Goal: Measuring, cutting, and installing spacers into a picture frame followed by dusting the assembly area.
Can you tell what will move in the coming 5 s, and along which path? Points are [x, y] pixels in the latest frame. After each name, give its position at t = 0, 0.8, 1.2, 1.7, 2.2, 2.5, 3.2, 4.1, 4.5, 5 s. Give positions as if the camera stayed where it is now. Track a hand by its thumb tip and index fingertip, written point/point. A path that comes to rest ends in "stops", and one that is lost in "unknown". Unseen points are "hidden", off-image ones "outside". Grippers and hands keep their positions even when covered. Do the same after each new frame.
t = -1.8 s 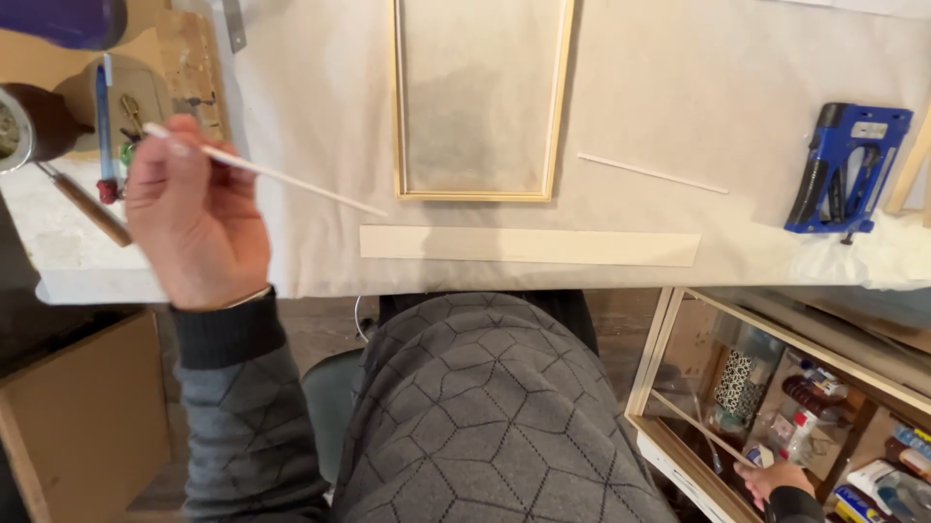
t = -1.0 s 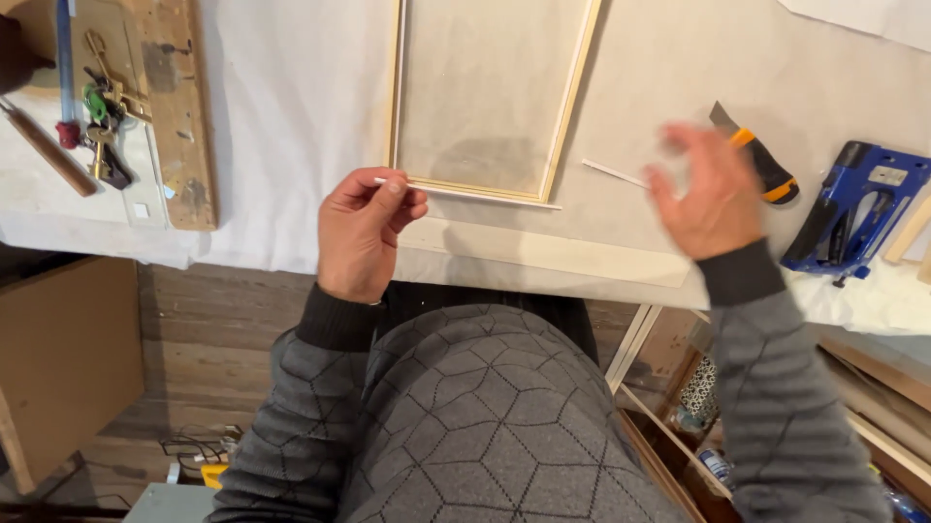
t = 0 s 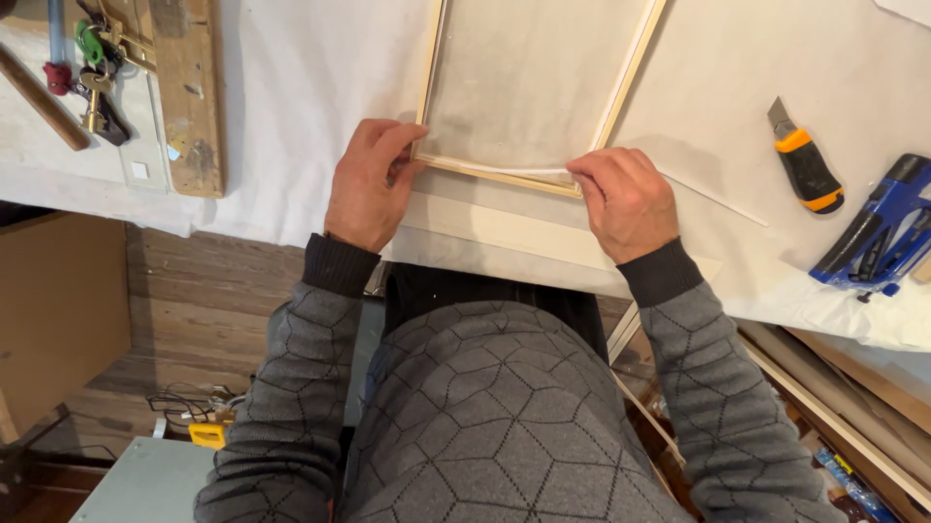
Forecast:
thin white spacer strip: [498, 169] [512, 176] [479, 167] [479, 168] [477, 169] [478, 168] [472, 165] [481, 162] [477, 163] [472, 168]
left hand: [417, 165]/[422, 128] [443, 177]/[441, 153] [565, 206]/[581, 193] [566, 200]/[573, 191] [568, 195]/[561, 186] [560, 198]/[570, 185] [568, 201]/[559, 190] [572, 195]/[572, 187] [569, 195]/[566, 185] [570, 196]/[559, 190]
right hand: [579, 172]/[577, 168] [589, 203]/[595, 177] [587, 205]/[589, 181] [583, 202]/[590, 178] [583, 205]/[589, 179] [580, 202]/[586, 179] [627, 184]/[649, 155] [607, 192]/[610, 158] [592, 202]/[591, 179] [583, 196]/[594, 185]

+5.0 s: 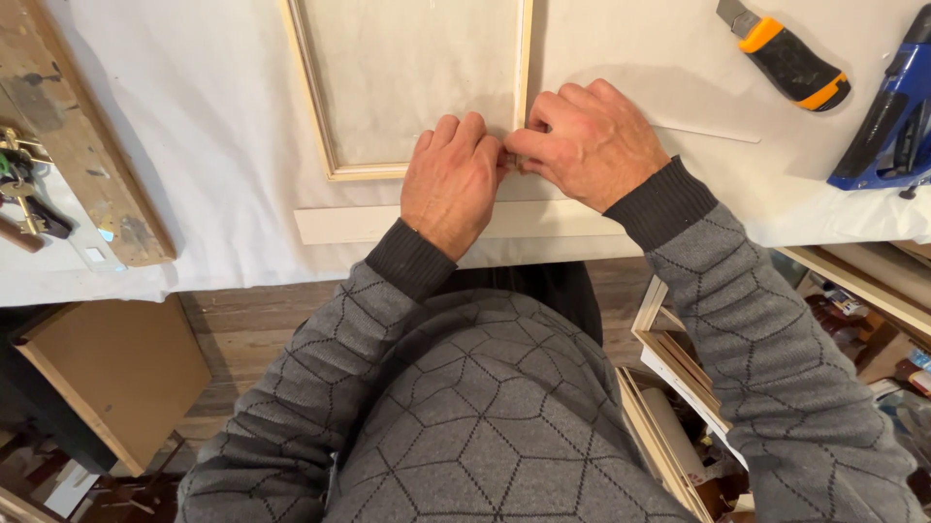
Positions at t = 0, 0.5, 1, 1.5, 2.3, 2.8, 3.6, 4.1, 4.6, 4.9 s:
thin white spacer strip: [396, 167] [398, 165] [396, 163] [393, 161] [386, 152] [491, 269] hidden hidden [601, 298] [617, 295]
black and orange utility knife: [786, 55] [786, 55] [786, 55] [791, 56] [895, 163] [666, 293] [644, 380] [646, 381] [648, 370] [666, 369]
left hand: [508, 167]/[495, 163] [494, 175]/[499, 165] [494, 178]/[500, 166] [488, 176]/[501, 159] [374, 161]/[374, 144] [506, 265]/[523, 247] [570, 327]/[595, 295] [574, 321]/[590, 305] [579, 321]/[595, 305] [598, 324]/[615, 299]
right hand: [521, 163]/[528, 148] [532, 170]/[525, 146] [632, 110]/[631, 97] [769, 93]/[812, 48] [916, 176]/[920, 148] [657, 289]/[663, 250] [582, 341]/[649, 295] [587, 344]/[654, 296] [590, 338]/[653, 286] [603, 338]/[671, 290]

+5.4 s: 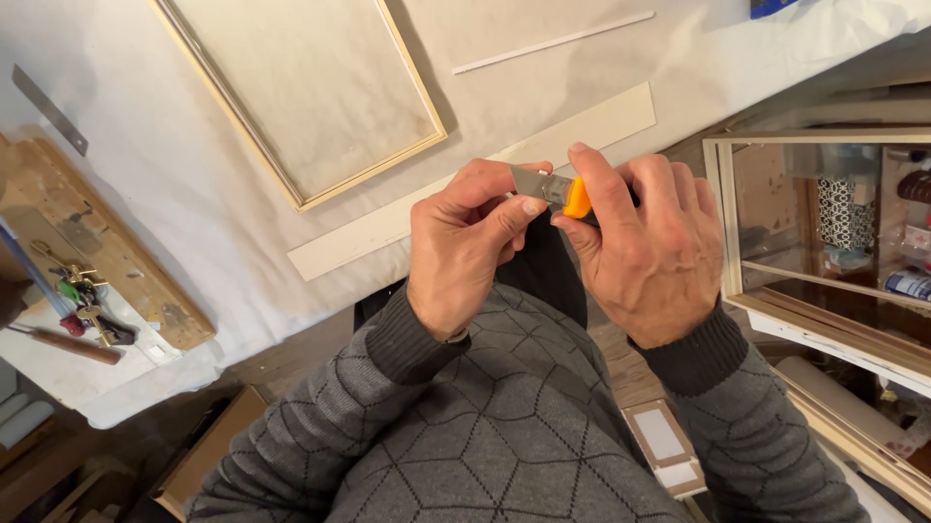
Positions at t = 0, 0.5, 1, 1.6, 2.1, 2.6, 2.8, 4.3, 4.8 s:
thin white spacer strip: [543, 174] [530, 178] [526, 174] [379, 247] [403, 238] [407, 233] stops
black and orange utility knife: [583, 198] [591, 182] [625, 155] [578, 214] [541, 227] [529, 222] stops
left hand: [537, 203]/[543, 172] [533, 190]/[539, 167] [527, 189]/[533, 157] [497, 217]/[493, 205] [486, 206]/[488, 196] [491, 194]/[491, 188] stops
right hand: [545, 217]/[582, 147] [556, 197]/[599, 134] [600, 166]/[624, 119] [560, 206]/[562, 178] [532, 242]/[545, 219] [520, 240]/[536, 215] stops

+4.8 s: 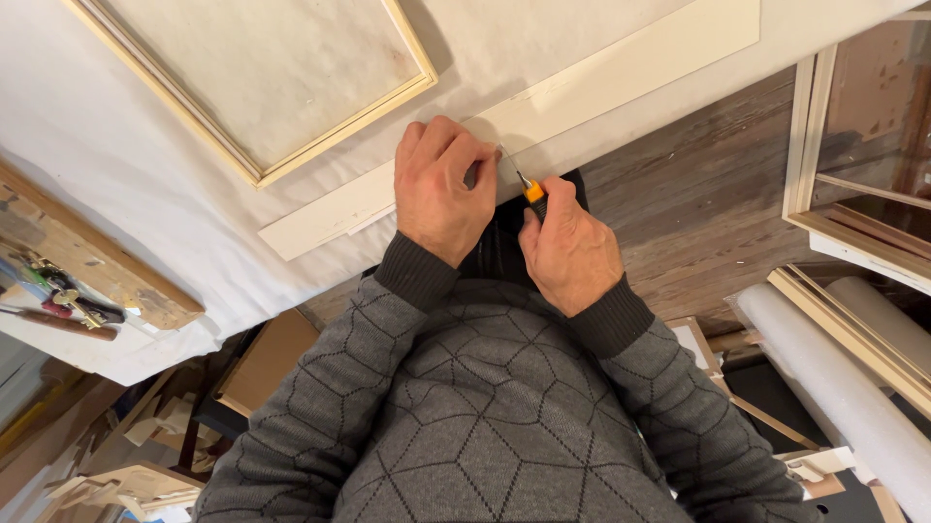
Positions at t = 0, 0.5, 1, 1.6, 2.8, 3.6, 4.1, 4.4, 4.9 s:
thin white spacer strip: [383, 216] [381, 217] [383, 217] [380, 217] [380, 220] [361, 214] [425, 150] [433, 118] [404, 121]
black and orange utility knife: [537, 196] [535, 197] [536, 196] [532, 197] [533, 200] [570, 56] stops
left hand: [493, 153]/[485, 162] [493, 155]/[485, 162] [494, 156]/[486, 161] [496, 154]/[484, 164] [491, 158]/[480, 166] [470, 182]/[465, 172] [351, 196]/[340, 170] [226, 218]/[208, 211] [257, 207]/[233, 194]
right hand: [527, 215]/[547, 183] [527, 216]/[546, 184] [527, 216]/[547, 187] [524, 217]/[544, 188] [528, 222]/[551, 205] [497, 177]/[482, 151] [489, 112]/[486, 108] [480, 55]/[477, 55] [468, 69]/[462, 68]

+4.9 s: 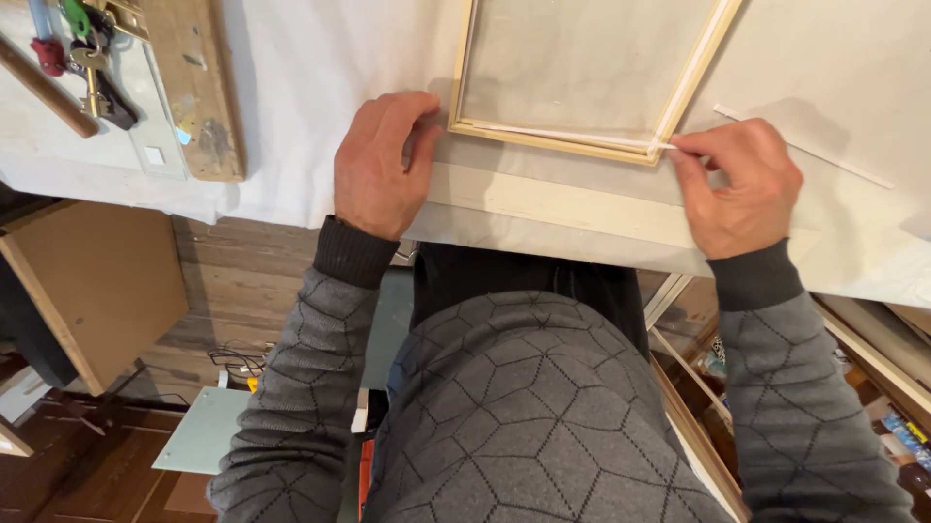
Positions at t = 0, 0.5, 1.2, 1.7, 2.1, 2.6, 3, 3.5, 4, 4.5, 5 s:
thin white spacer strip: [567, 137] [549, 136] [526, 144] [538, 139] [535, 123] stops
flat brush with orange handle: hidden hidden hidden hidden hidden outside outside outside outside outside [821, 112]
left hand: [430, 128]/[430, 104] [445, 137]/[454, 128] [603, 179]/[607, 169] [583, 168]/[585, 156] [410, 86]/[404, 67] outside outside outside outside outside outside
right hand: [682, 151]/[683, 149] [653, 162]/[649, 151] [641, 177]/[642, 141] [743, 169]/[771, 161] [805, 154]/[827, 142] [705, 157]/[715, 172] [886, 147]/[825, 190] outside outside [631, 63]/outside [793, 102]/[836, 79]

